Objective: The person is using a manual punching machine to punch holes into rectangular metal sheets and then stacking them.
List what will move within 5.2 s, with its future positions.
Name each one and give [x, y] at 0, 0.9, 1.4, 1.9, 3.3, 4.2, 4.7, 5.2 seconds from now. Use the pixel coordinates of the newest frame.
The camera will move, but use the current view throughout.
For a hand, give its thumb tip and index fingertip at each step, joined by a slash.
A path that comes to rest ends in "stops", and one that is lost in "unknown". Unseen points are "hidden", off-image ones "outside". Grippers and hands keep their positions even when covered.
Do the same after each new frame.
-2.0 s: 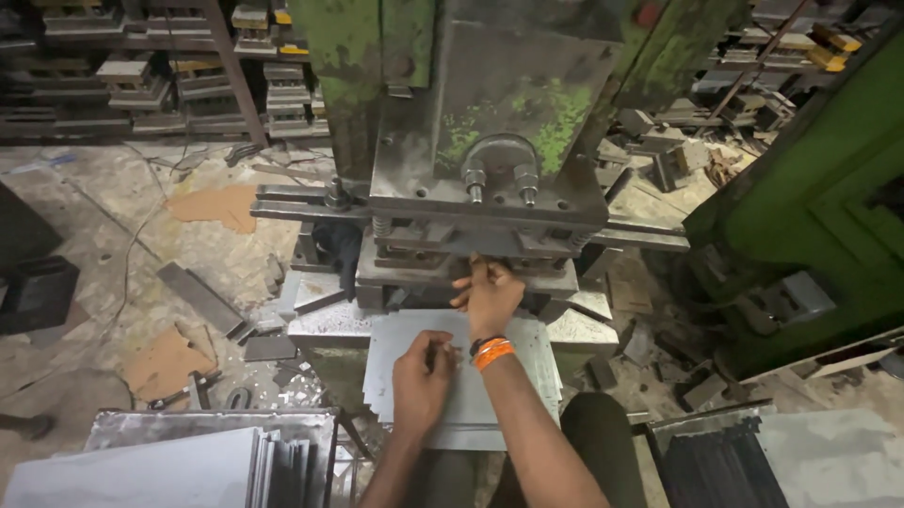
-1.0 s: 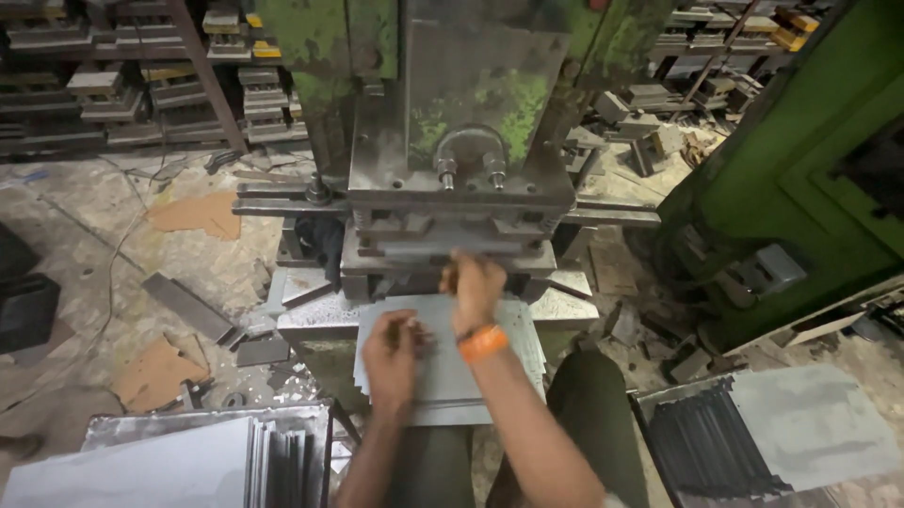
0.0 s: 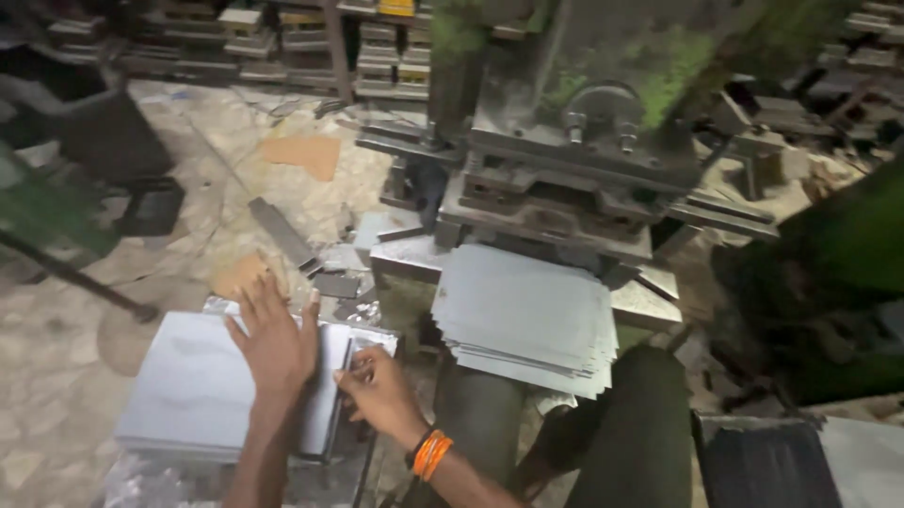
grey rectangular metal sheet: [226, 384] [336, 349] [533, 265] [552, 198] [552, 189] [530, 245] [500, 322] [500, 322]
grey rectangular metal sheet: hidden [242, 357] [242, 357] [242, 357] [242, 357] [242, 357] [261, 395] [284, 380]
left hand: [306, 302]/[258, 281] [257, 336]/[226, 331] [456, 275]/[454, 256] [494, 270]/[503, 275] [497, 281]/[507, 278] [375, 254]/[375, 240] [337, 324]/[282, 290] [201, 350]/[145, 346]
right hand: [339, 377]/[358, 357] [421, 349]/[411, 331] [540, 329]/[541, 318] [535, 215]/[520, 215] [540, 218]/[533, 225] [540, 294]/[533, 306] [360, 406]/[362, 391] [357, 399]/[363, 398]

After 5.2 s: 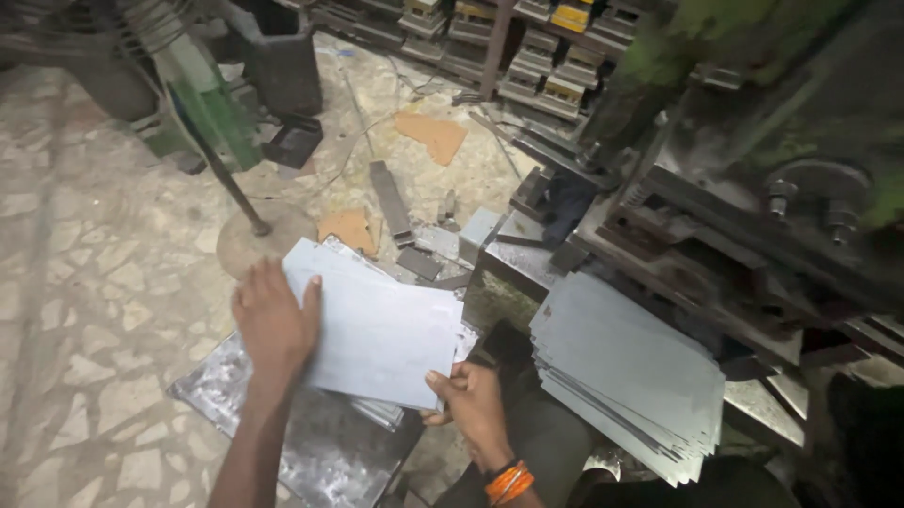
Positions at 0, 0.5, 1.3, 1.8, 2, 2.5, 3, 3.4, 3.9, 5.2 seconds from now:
grey rectangular metal sheet: [374, 336] [375, 328] [361, 322] [366, 321] [434, 301] [628, 338] [662, 306] [660, 267] [686, 263] [657, 268]
left hand: [319, 281]/[276, 260] [318, 270]/[296, 259] [269, 259]/[268, 272] [301, 259]/[303, 268] [356, 259]/[360, 259] [530, 283]/[544, 286] [547, 294]/[565, 309] [541, 294]/[560, 314] [556, 306]/[571, 319] [550, 304]/[563, 313]
right hand: [432, 380]/[436, 381] [436, 360]/[452, 343] [427, 362]/[454, 338] [442, 368]/[460, 341] [510, 377]/[513, 365] [622, 390]/[630, 414] [638, 350]/[647, 366] [650, 269]/[636, 268] [670, 269]/[648, 280] [651, 281]/[641, 280]

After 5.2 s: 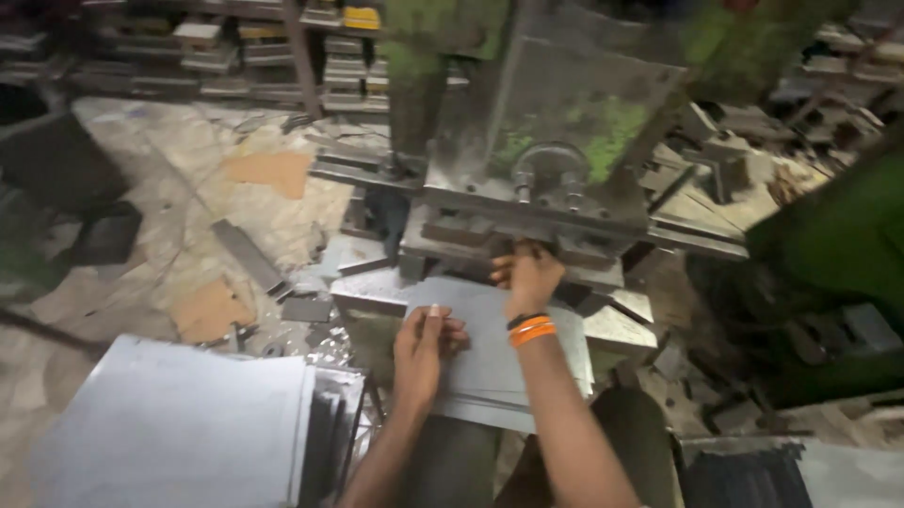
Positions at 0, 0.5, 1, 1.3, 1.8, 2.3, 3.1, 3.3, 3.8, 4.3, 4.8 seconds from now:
grey rectangular metal sheet: [520, 237] [500, 343] [492, 384] stops
grey rectangular metal sheet: [177, 423] [177, 423] [218, 478] [204, 463] [211, 431] [215, 421] [192, 437] [184, 441] [190, 431] [179, 428] [390, 345]
grey rectangular metal sheet: hidden hidden hidden [341, 401] hidden hidden [295, 450] stops
left hand: [432, 313]/[449, 315] [133, 333]/[65, 319] [201, 417]/[128, 406] [156, 427]/[89, 426] [154, 388]/[103, 372] [117, 393]/[108, 383] [104, 362]/[73, 378] [88, 350]/[58, 370] [91, 329]/[30, 354] [97, 334]/[64, 333] [287, 308]/[289, 307]
right hand: [525, 248]/[516, 250] [547, 357]/[543, 402] [345, 470]/[343, 471] [316, 460]/[352, 438] [285, 483]/[286, 419] [279, 492]/[282, 423] [286, 488]/[287, 423] [289, 484]/[291, 423] [283, 484]/[292, 421] [283, 487]/[285, 418] [446, 405]/[447, 380]

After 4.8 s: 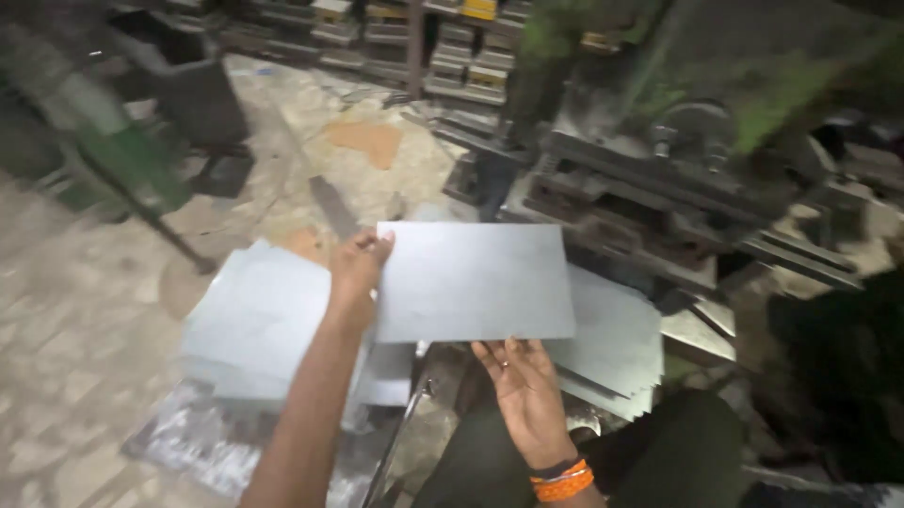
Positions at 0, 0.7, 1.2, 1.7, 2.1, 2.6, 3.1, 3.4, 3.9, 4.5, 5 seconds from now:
grey rectangular metal sheet: [473, 281] [597, 257] [616, 219] [623, 214] [617, 212] [612, 220] [617, 250] [542, 300] [553, 338] stops
grey rectangular metal sheet: [261, 317] [261, 317] [261, 317] [261, 317] [261, 317] [261, 317] [261, 317] [240, 336] [299, 305] [591, 290] [597, 235]
left hand: [386, 238]/[385, 239] [492, 282]/[512, 297] [494, 288]/[517, 302] [506, 296]/[524, 307] [506, 293]/[525, 306] [500, 299]/[514, 307] [410, 257]/[408, 245] [179, 285]/[132, 304] [199, 239]/[191, 246] [488, 266]/[505, 271] [513, 292]/[530, 303]
right hand: [510, 348]/[514, 327] [614, 301]/[619, 313] [603, 231]/[591, 232] [610, 230]/[594, 242] [604, 231]/[590, 243] [597, 234]/[583, 248] [611, 267]/[601, 269] [541, 336]/[539, 375] [409, 410]/[410, 381] [593, 339]/[590, 350] [591, 246]/[582, 242]

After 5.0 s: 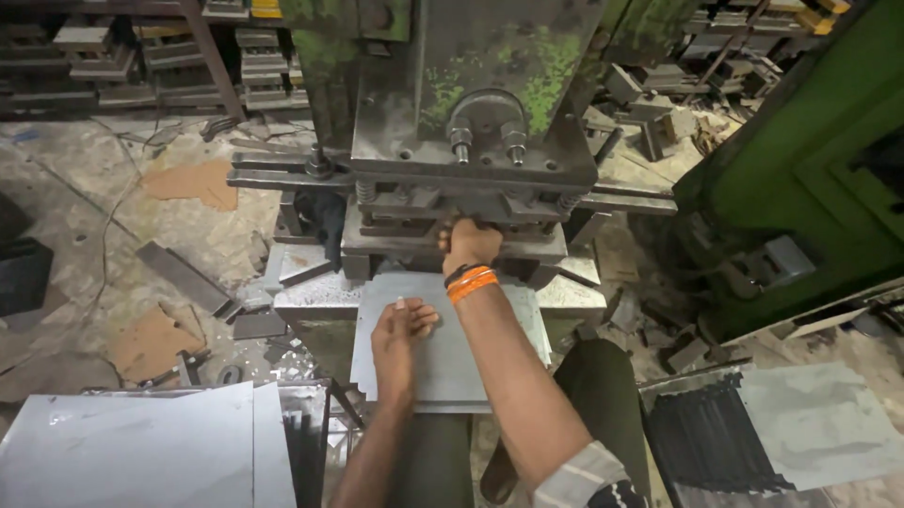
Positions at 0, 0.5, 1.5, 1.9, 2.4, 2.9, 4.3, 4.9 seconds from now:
grey rectangular metal sheet: [469, 209] [476, 209] [469, 213] [466, 218] [455, 288] [447, 349] stops
grey rectangular metal sheet: [271, 444] [271, 444] [271, 444] [271, 444] [271, 444] [235, 456] [472, 218] [478, 215]
left hand: [400, 302]/[422, 304] [412, 305]/[426, 305] [412, 305]/[425, 305] [410, 303]/[423, 303] [151, 326]/[122, 302] [271, 388]/[217, 368] [387, 298]/[413, 296] [411, 311]/[423, 304]
right hand: [467, 221]/[458, 220] [467, 226]/[464, 237] [463, 229]/[460, 240] [462, 224]/[456, 232] [477, 327]/[477, 356] [320, 459]/[320, 435] [461, 219]/[457, 235] [474, 214]/[467, 230]

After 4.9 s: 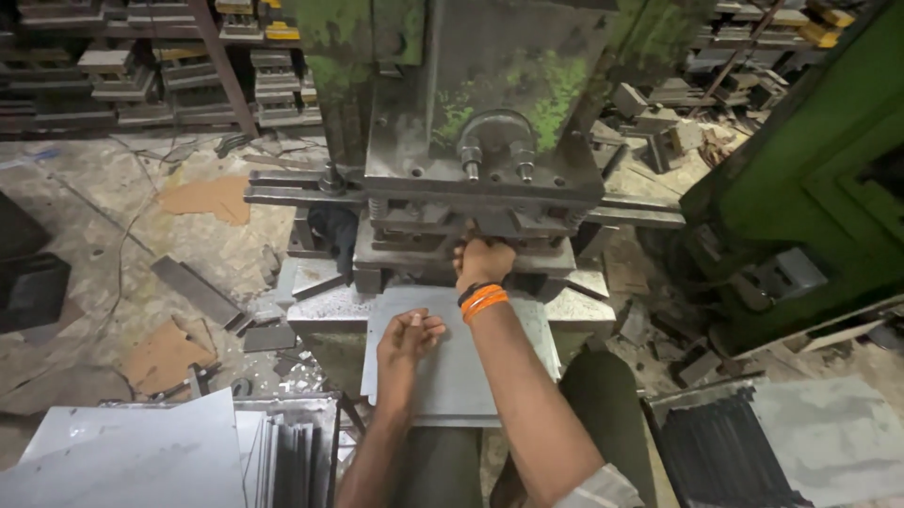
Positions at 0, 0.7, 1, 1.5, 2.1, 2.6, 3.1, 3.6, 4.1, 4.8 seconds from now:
grey rectangular metal sheet: [480, 224] [477, 226] [474, 223] [467, 236] [464, 311] [450, 371] stops
grey rectangular metal sheet: [134, 459] [134, 459] [134, 459] [134, 459] [134, 459] [234, 481] [440, 312] [466, 242] [472, 229] [470, 229]
left hand: [415, 319]/[427, 313] [412, 324]/[422, 314] [411, 323]/[419, 315] [408, 324]/[416, 314] [221, 331]/[214, 314] [264, 427]/[199, 416] [366, 361]/[365, 332] [391, 290]/[412, 290] [456, 341]/[459, 329] [454, 338]/[456, 331]
right hand: [476, 224]/[469, 239] [472, 239]/[468, 256] [470, 239]/[463, 256] [467, 244]/[462, 248] [491, 340]/[491, 379] [325, 488]/[310, 464] [508, 373]/[493, 346] [465, 237]/[457, 251] [474, 233]/[464, 246] [467, 248]/[457, 256]

